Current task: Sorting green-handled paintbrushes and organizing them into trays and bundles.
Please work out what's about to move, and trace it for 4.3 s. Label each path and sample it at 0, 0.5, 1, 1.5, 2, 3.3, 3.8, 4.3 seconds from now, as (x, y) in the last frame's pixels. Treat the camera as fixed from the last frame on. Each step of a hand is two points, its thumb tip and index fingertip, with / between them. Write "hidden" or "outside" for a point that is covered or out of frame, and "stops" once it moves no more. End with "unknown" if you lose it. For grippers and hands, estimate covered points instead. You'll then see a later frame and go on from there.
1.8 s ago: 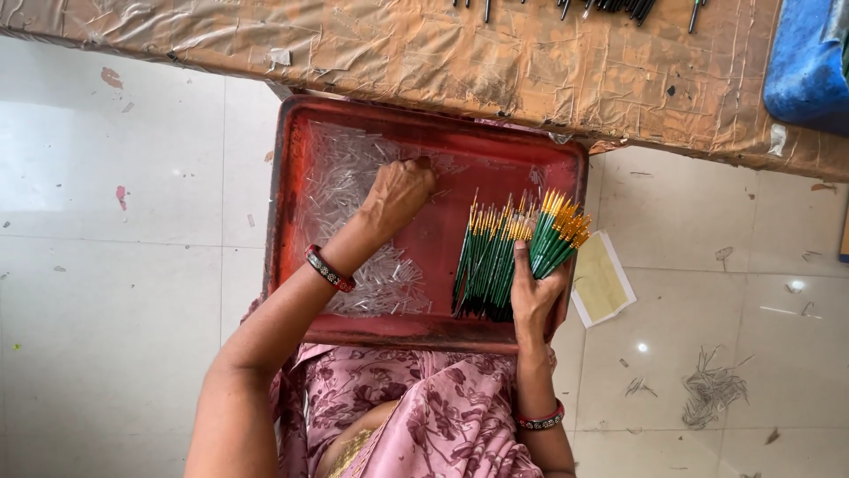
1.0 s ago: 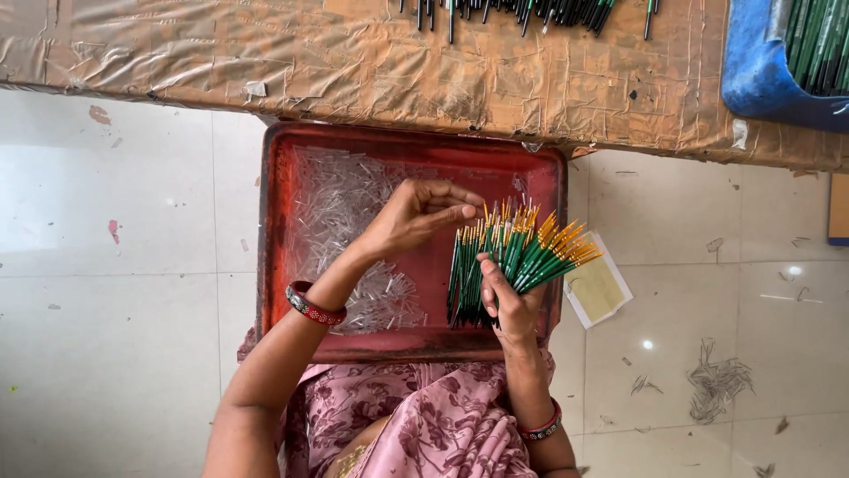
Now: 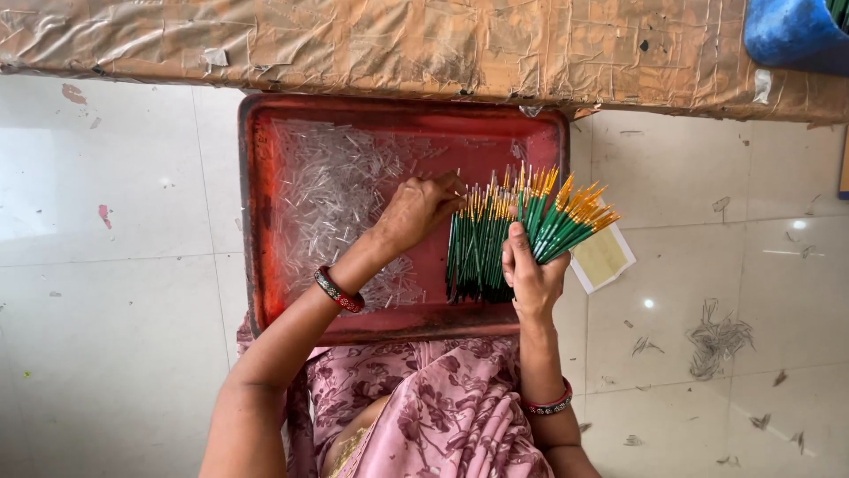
bundle of green paintbrushes: (552, 231) (539, 247) (505, 241) (534, 232) (517, 225) (516, 238) (532, 242) (522, 241)
left hand: (462, 200)/(462, 182) (466, 169)/(483, 165) (465, 165)/(454, 168) (427, 182)/(409, 177) (445, 200)/(431, 196) (469, 188)/(468, 175) (468, 176)/(482, 172) (474, 191)/(463, 194)
right hand: (513, 225)/(508, 216) (488, 252)/(492, 245) (482, 236)/(484, 226) (508, 225)/(501, 225) (487, 228)/(481, 216) (491, 232)/(493, 226) (491, 244)/(494, 238) (483, 244)/(484, 233)

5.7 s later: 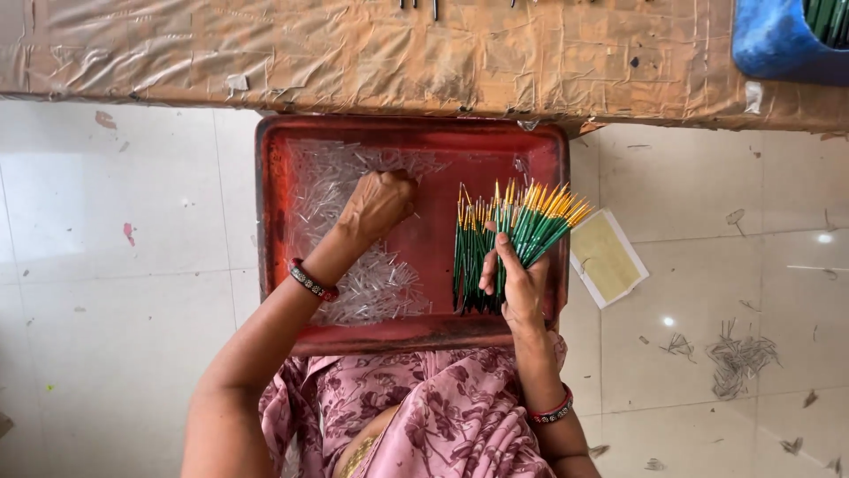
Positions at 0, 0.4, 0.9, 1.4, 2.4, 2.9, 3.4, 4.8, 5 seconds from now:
bundle of green paintbrushes: (531, 232) (530, 235) (536, 255) (513, 243) (499, 250) (519, 254) (514, 255) (494, 251) (516, 244)
left hand: (402, 197)/(394, 200) (438, 199)/(445, 190) (464, 182)/(480, 181) (450, 203)/(452, 186) (450, 204)/(450, 187) (458, 206)/(470, 197) (463, 206)/(470, 201) (455, 209)/(453, 199) (460, 231)/(455, 217)
right hand: (503, 235)/(491, 226) (493, 243)/(489, 240) (489, 260)/(495, 249) (483, 244)/(483, 233) (474, 248)/(475, 240) (478, 258)/(471, 257) (472, 257)/(463, 254) (469, 247)/(474, 240) (483, 241)/(481, 235)

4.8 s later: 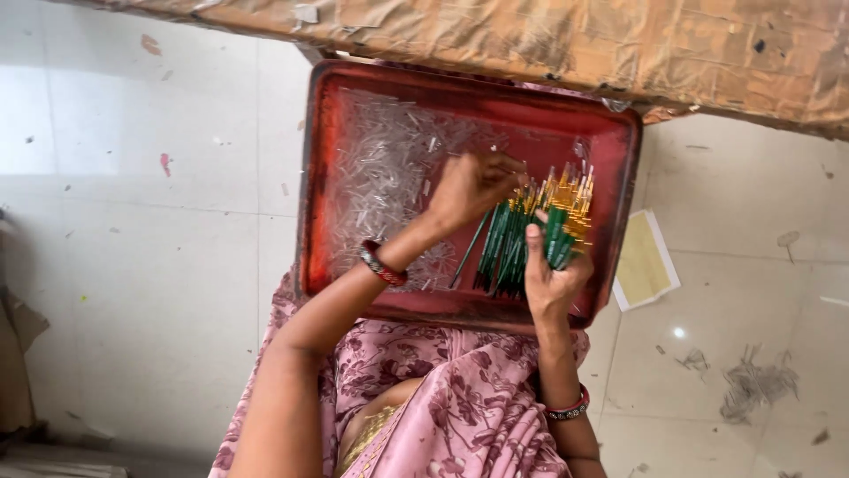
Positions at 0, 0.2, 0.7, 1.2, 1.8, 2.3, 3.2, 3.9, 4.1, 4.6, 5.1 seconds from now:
bundle of green paintbrushes: (558, 235) (583, 231) (588, 226) (606, 222) (597, 246) (566, 230) (585, 247) (590, 241) (588, 246) (572, 228) (582, 240)
left hand: (522, 182)/(521, 172) (521, 207)/(517, 191) (441, 151)/(425, 135) (438, 146)/(444, 150) (545, 165)/(560, 166) (533, 173)/(537, 162) (543, 183)/(550, 182) (539, 176)/(549, 173) (540, 171)/(556, 169) (521, 179)/(521, 164) (535, 165)/(548, 163)
right hand: (532, 226)/(538, 219) (548, 222)/(544, 215) (558, 219)/(549, 213) (575, 217)/(557, 210) (545, 241)/(545, 236) (549, 225)/(550, 217) (541, 236)/(540, 228) (548, 238)/(540, 235) (542, 243)/(539, 240) (548, 226)/(547, 213) (540, 244)/(546, 233)

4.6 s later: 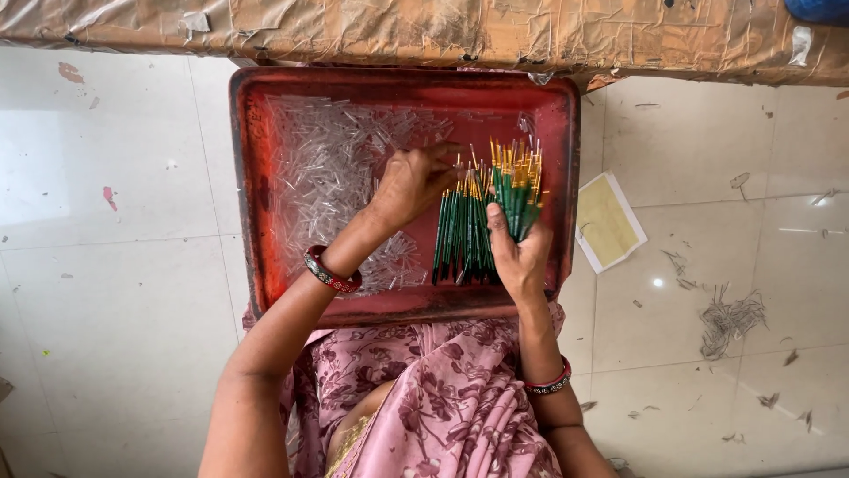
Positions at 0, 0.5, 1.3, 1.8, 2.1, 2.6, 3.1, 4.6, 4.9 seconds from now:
bundle of green paintbrushes: (517, 207) (529, 217) (532, 208) (523, 221) (519, 221) (578, 202) (525, 217) (542, 212) (545, 219)
left hand: (461, 167)/(460, 151) (465, 151)/(480, 147) (465, 175)/(461, 153) (464, 155)/(480, 151) (473, 173)/(476, 174) (415, 228)/(392, 222) (408, 246)/(411, 251) (472, 156)/(484, 150) (477, 143)/(492, 145)
right hand: (493, 209)/(492, 195) (490, 227)/(494, 216) (501, 207)/(497, 190) (486, 231)/(484, 220) (484, 227)/(480, 215) (547, 199)/(556, 188) (495, 214)/(486, 212) (502, 221)/(494, 217) (500, 228)/(505, 222)

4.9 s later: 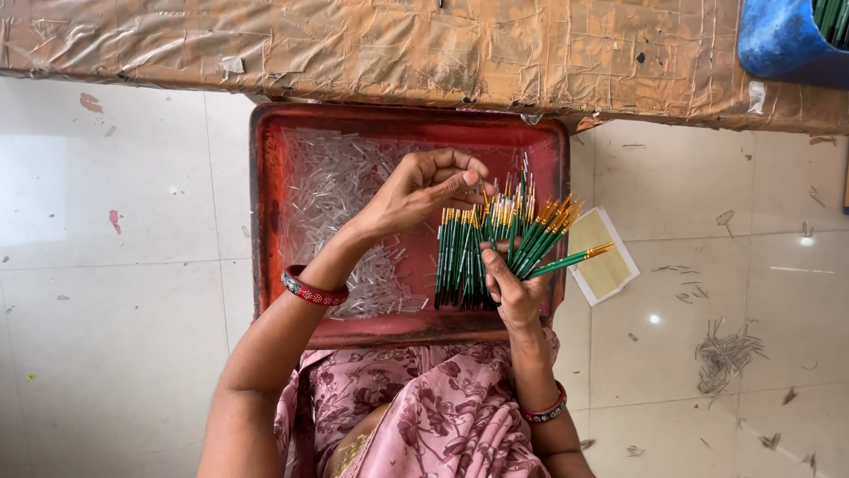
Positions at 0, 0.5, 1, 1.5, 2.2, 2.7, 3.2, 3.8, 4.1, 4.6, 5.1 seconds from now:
bundle of green paintbrushes: (535, 246) (501, 239) (521, 244) (509, 246) (518, 247) (500, 245) (518, 231) (515, 246) (493, 230) (514, 239) (513, 243)
left hand: (472, 175)/(485, 176) (469, 187)/(471, 182) (470, 182)/(483, 181) (473, 188)/(478, 185) (467, 184)/(479, 180) (468, 189)/(475, 183) (458, 190)/(465, 181) (466, 178)/(477, 178) (453, 180)/(455, 167) (464, 191)/(473, 182) (469, 189)/(474, 187)
right hand: (492, 253)/(497, 248) (484, 241)/(483, 236) (490, 249)/(480, 247) (485, 246)/(477, 244) (482, 254)/(482, 248) (478, 248)/(478, 242) (496, 234)/(482, 230) (486, 250)/(480, 246) (478, 232)/(477, 224) (483, 244)/(479, 240) (483, 250)/(478, 247)

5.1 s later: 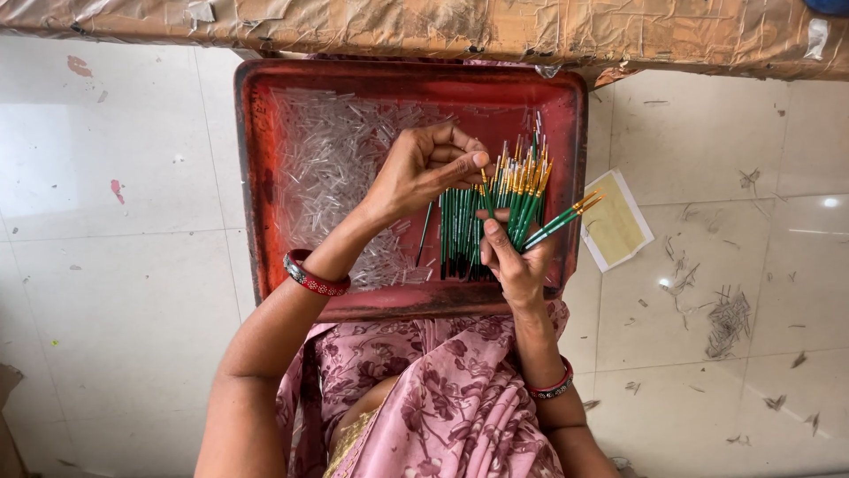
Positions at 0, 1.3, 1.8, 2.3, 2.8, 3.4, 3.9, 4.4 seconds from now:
bundle of green paintbrushes: (525, 216) (521, 215) (591, 186) (493, 223) (544, 215) (515, 211) (573, 188) (511, 185)
left hand: (478, 157)/(484, 155) (476, 167)/(476, 171) (390, 182)/(391, 184) (415, 207)/(407, 196) (476, 146)/(493, 140) (439, 152)/(435, 138) (394, 191)/(373, 175) (401, 166)/(403, 168)
right hand: (492, 224)/(488, 220) (486, 218)/(474, 216) (560, 188)/(552, 185) (480, 227)/(459, 214) (498, 222)/(495, 218) (496, 206)/(493, 199) (539, 188)/(543, 174) (490, 195)/(477, 174)

